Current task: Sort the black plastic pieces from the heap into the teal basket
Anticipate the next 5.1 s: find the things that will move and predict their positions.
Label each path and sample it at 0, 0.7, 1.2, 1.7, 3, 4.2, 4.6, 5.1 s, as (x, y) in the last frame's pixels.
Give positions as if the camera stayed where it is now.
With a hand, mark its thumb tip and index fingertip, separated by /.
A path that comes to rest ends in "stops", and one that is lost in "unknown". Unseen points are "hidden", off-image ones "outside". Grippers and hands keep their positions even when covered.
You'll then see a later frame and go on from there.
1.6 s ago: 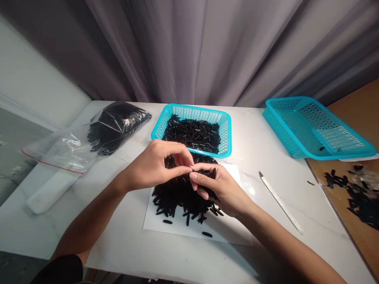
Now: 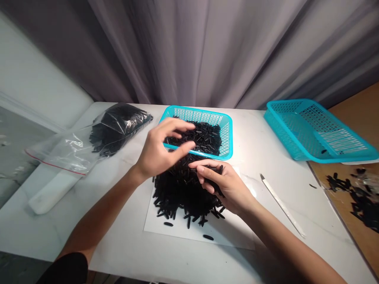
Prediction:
handful of black plastic pieces: (214, 178) (219, 179) (223, 179) (224, 181) (223, 172) (231, 173) (233, 170) (233, 168)
left hand: (193, 147)/(196, 133) (195, 163)/(197, 164) (196, 166)/(201, 164) (198, 170)/(198, 167) (215, 175)/(216, 174) (204, 159)/(196, 146) (203, 157)/(196, 149) (199, 151)/(196, 154)
right hand: (196, 165)/(190, 166) (201, 163)/(199, 173) (205, 162)/(202, 172) (205, 166)/(204, 176) (216, 146)/(211, 147) (212, 159)/(208, 160) (210, 160)/(208, 164) (213, 156)/(213, 166)

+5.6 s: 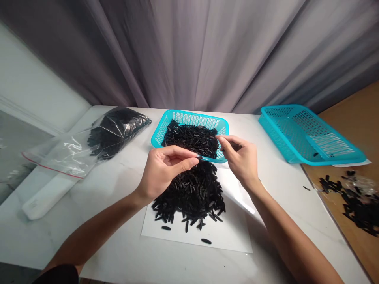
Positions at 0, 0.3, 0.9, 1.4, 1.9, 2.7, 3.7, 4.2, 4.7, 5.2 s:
handful of black plastic pieces: (235, 147) (234, 168) (238, 177) (238, 178) (236, 173) (209, 176) (231, 172) (234, 175) (233, 181) (241, 188)
small black plastic piece: (199, 158) (202, 166) (206, 168) (206, 169) (198, 156) hidden hidden hidden hidden hidden
small black plastic piece: hidden hidden hidden hidden hidden hidden (204, 167) (204, 168) (204, 174) (207, 180)
left hand: (199, 161)/(196, 156) (201, 172)/(197, 169) (201, 170)/(202, 170) (205, 172)/(200, 170) (194, 154)/(191, 151) (201, 171)/(200, 174) (202, 167)/(200, 167) (203, 169)/(201, 169) (205, 176)/(200, 177) (201, 180)/(202, 186)
right hand: (218, 139)/(215, 142) (212, 158)/(205, 160) (211, 169)/(205, 169) (212, 170)/(207, 173) (212, 164)/(207, 167) (198, 175)/(188, 173) (206, 168)/(204, 166) (208, 170)/(206, 169) (206, 174)/(204, 176) (208, 180)/(206, 179)

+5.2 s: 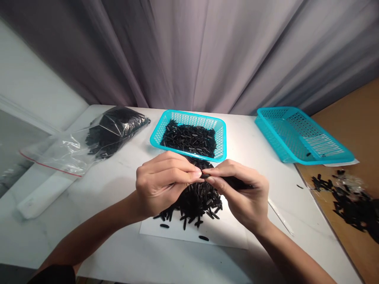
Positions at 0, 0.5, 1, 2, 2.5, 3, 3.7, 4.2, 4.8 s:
handful of black plastic pieces: (236, 183) (238, 187) (335, 200) (223, 192) (233, 200) (236, 207) (234, 208) (217, 201) (230, 197)
small black plastic piece: hidden hidden hidden (205, 177) (211, 186) (213, 194) hidden hidden hidden
left hand: (199, 176)/(199, 181) (206, 184)/(205, 186) (203, 177)/(201, 177) (201, 177)/(200, 178) (206, 187)/(208, 185) (210, 193)/(211, 191) (199, 161)/(200, 161) (211, 189)/(213, 189) (208, 181)/(210, 178)
right hand: (205, 177)/(203, 175) (207, 180)/(204, 179) (361, 167)/(356, 181) (209, 177)/(202, 173) (213, 187)/(207, 184) (217, 192)/(210, 193) (219, 189)/(210, 190) (215, 176)/(209, 201) (215, 183)/(206, 180)

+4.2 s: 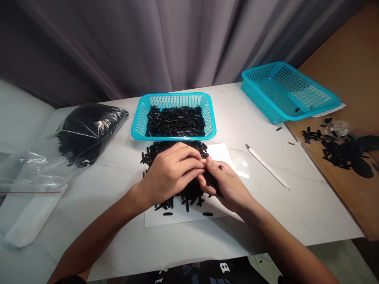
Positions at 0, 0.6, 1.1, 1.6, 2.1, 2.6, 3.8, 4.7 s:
handful of black plastic pieces: (211, 180) (223, 172) (226, 173) (225, 178) (226, 181) (227, 182) (212, 181) (226, 172)
small black plastic piece: hidden (202, 162) (202, 164) (205, 166) (206, 168) (207, 173) hidden hidden
left hand: (203, 170)/(205, 169) (198, 163)/(199, 158) (200, 165)/(198, 162) (201, 167)/(203, 165) (203, 169)/(203, 167) (205, 175)/(206, 175) (195, 167)/(198, 169) (185, 157)/(195, 155)
right hand: (205, 155)/(204, 182) (206, 163)/(197, 161) (207, 167)/(201, 162) (209, 164)/(200, 167) (210, 166)/(204, 171) (211, 170)/(205, 174) (199, 164)/(190, 167) (206, 166)/(202, 164)

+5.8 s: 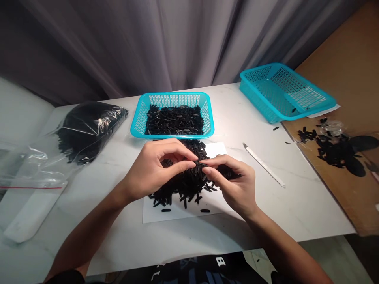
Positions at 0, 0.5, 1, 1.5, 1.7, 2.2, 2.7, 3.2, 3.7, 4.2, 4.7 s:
handful of black plastic pieces: (226, 172) (226, 173) (222, 177) (217, 176) (214, 154) (200, 153) (212, 147) (217, 153) (218, 154) (214, 156) (210, 158)
left hand: (194, 162)/(197, 162) (195, 163)/(197, 166) (196, 163)/(197, 166) (192, 159)/(194, 157) (187, 153)/(183, 145) (176, 146)/(175, 132) (179, 150)/(176, 140) (175, 150)/(174, 149) (177, 153)/(174, 152) stops
right hand: (202, 167)/(201, 165) (203, 168)/(201, 167) (205, 167)/(202, 171) (201, 161)/(199, 170) (200, 129)/(195, 135) (179, 146)/(176, 147) (183, 147)/(184, 147) (186, 151)/(186, 150) (186, 151)/(185, 154) (187, 147)/(188, 156) (187, 148)/(188, 159)

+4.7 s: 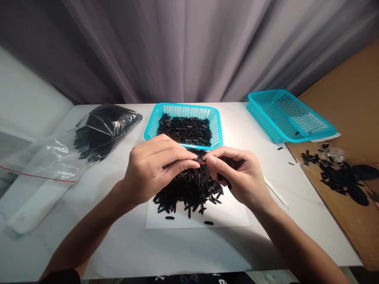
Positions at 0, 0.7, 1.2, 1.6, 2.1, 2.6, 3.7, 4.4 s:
handful of black plastic pieces: (227, 169) (205, 159) (190, 170) (197, 164) (201, 165) (203, 166) (205, 169) hidden
small black plastic piece: hidden hidden hidden (191, 148) (193, 145) (193, 144) (195, 146) (327, 206)
left hand: (199, 162)/(197, 160) (206, 168)/(206, 150) (186, 157)/(194, 158) (187, 151)/(191, 144) (191, 147)/(188, 142) (189, 148)/(186, 143) (180, 144)/(179, 144) (256, 144)/(262, 134)
right hand: (206, 158)/(205, 168) (195, 134)/(195, 149) (186, 152)/(184, 154) (191, 146)/(186, 154) (191, 146)/(190, 159) (192, 148)/(195, 162) (192, 153)/(194, 168) (209, 130)/(208, 143)

